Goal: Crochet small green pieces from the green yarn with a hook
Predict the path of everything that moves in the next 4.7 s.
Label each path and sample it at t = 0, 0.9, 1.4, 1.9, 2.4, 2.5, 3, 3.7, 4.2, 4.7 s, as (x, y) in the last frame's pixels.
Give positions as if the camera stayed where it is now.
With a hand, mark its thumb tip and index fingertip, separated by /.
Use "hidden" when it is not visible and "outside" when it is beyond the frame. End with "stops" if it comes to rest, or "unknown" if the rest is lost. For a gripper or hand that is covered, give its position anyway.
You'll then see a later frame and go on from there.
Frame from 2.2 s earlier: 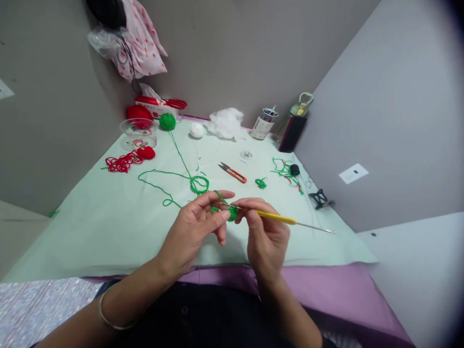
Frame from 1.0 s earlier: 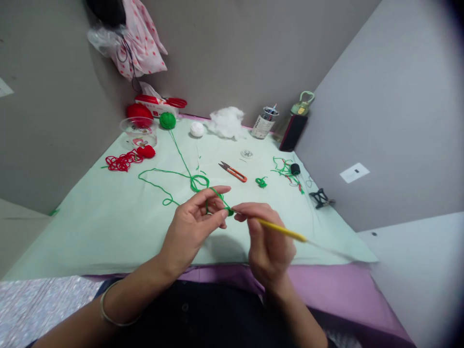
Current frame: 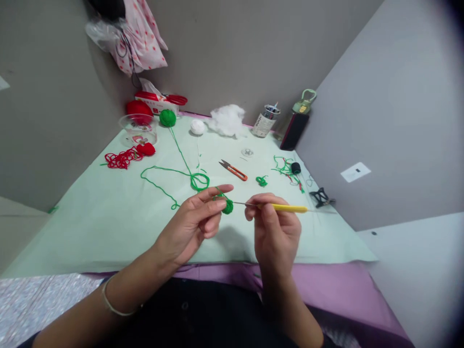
yellow-handled crochet hook: (286, 208) (249, 252) (260, 237) (278, 208) (254, 249) (256, 249) (250, 247) (281, 206) (264, 236) (248, 244)
small green crochet piece with working yarn: (227, 206) (227, 208) (230, 212) (233, 212) (229, 213) (229, 210) (227, 209) (232, 211) (234, 213) (227, 208)
left hand: (233, 202)/(235, 191) (236, 207)/(232, 189) (239, 208)/(237, 192) (239, 210)/(239, 197) (238, 211)/(232, 189) (236, 208)/(235, 193) stops
right hand: (258, 204)/(247, 203) (237, 220)/(228, 212) (239, 215)/(231, 208) (254, 203)/(246, 202) (238, 222)/(228, 215) (242, 218)/(232, 212) (239, 217)/(231, 210) (263, 205)/(250, 206) (245, 215)/(235, 209) (238, 215)/(231, 208)

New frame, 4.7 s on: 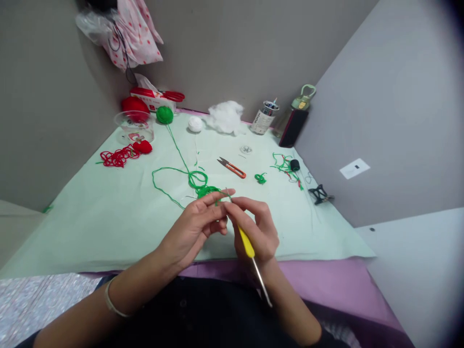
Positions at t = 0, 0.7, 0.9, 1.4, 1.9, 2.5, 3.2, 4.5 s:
yellow-handled crochet hook: (246, 243) (280, 203) (287, 215) (283, 223) (251, 245) (276, 203) (249, 249) (287, 218)
small green crochet piece with working yarn: (225, 205) (232, 210) (229, 209) (226, 206) (226, 207) (232, 211) (227, 208) (225, 204)
right hand: (237, 212)/(229, 204) (262, 201)/(250, 202) (257, 211)/(244, 206) (251, 212)/(241, 206) (241, 215)/(232, 207) (261, 201)/(247, 203) (237, 218)/(229, 209) (253, 208)/(245, 204)

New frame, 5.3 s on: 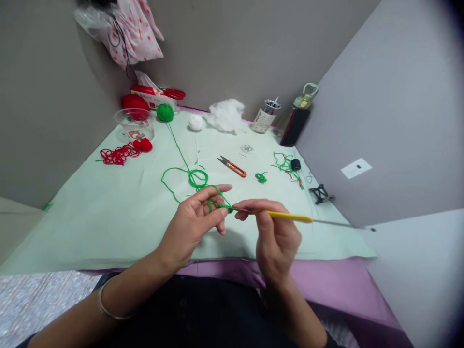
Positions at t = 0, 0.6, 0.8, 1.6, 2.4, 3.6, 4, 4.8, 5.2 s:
yellow-handled crochet hook: (288, 217) (295, 222) (291, 225) (283, 213) (279, 199) (245, 259) (278, 216) (276, 208) (286, 207)
right hand: (259, 210)/(245, 206) (262, 214)/(249, 208) (257, 216)/(246, 208) (254, 205)/(241, 203) (265, 198)/(253, 201) (234, 222)/(223, 215) (252, 206)/(241, 204) (252, 203)/(242, 202) (262, 204)/(249, 203)

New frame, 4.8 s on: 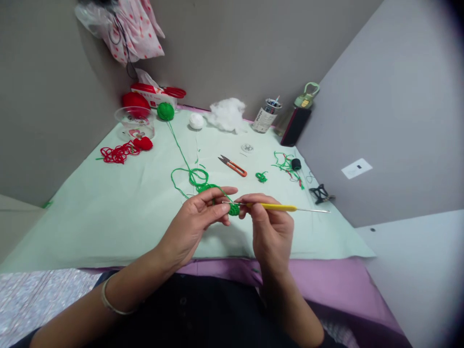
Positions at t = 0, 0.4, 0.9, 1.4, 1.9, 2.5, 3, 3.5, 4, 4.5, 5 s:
yellow-handled crochet hook: (278, 207) (287, 206) (264, 242) (279, 212) (285, 206) (285, 201) (262, 246) (281, 212) (278, 208) (246, 246) (283, 222)
left hand: (235, 202)/(238, 191) (233, 203)/(236, 192) (235, 205)/(233, 188) (237, 204)/(239, 190) (235, 200)/(237, 187) (236, 204)/(238, 189) (235, 204)/(236, 188) (241, 208)/(240, 189) (241, 212)/(241, 191) (239, 207)/(233, 182) (235, 201)/(236, 190)
right hand: (253, 202)/(243, 200) (263, 203)/(250, 202) (238, 217)/(227, 211) (253, 203)/(243, 201) (260, 201)/(249, 200) (266, 199)/(253, 200) (243, 217)/(233, 208) (254, 205)/(244, 203) (255, 202)/(243, 202) (237, 213)/(229, 204) (256, 206)/(246, 201)

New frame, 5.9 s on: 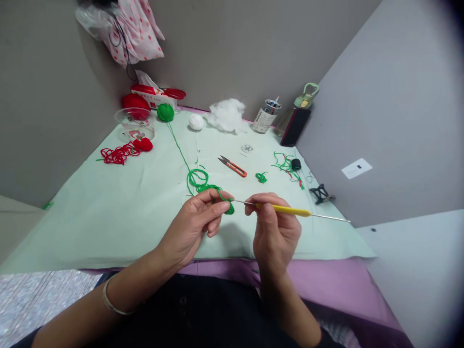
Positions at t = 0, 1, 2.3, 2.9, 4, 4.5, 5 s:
yellow-handled crochet hook: (288, 210) (274, 200) (287, 219) (279, 215) (271, 198) (275, 206) (277, 198)
left hand: (236, 202)/(234, 199) (237, 202)/(235, 184) (234, 209)/(234, 187) (238, 207)/(236, 187) (233, 209)/(240, 195) (236, 205)/(241, 193) (235, 205)/(237, 193)
right hand: (263, 202)/(253, 201) (256, 197)/(248, 197) (252, 212)/(242, 208) (246, 206)/(238, 202) (259, 196)/(252, 200) (251, 202)/(244, 199) (260, 196)/(251, 200)

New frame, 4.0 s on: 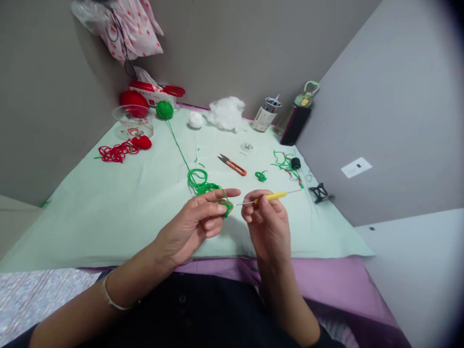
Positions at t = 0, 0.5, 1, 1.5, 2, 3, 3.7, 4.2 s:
yellow-handled crochet hook: (272, 196) (276, 204) (278, 196) (244, 253) (268, 226) (281, 216) (272, 220) (283, 200)
left hand: (233, 207)/(241, 193) (236, 203)/(242, 191) (235, 203)/(237, 191) (235, 203)/(232, 182) (239, 204)/(236, 186) (234, 206)/(233, 189) (239, 205)/(235, 185) (231, 203)/(238, 191)
right hand: (260, 194)/(252, 198) (251, 200)/(244, 197) (261, 194)/(252, 198) (235, 214)/(225, 209) (238, 208)/(232, 203) (251, 209)/(240, 205) (240, 208)/(233, 200) (261, 198)/(254, 198)

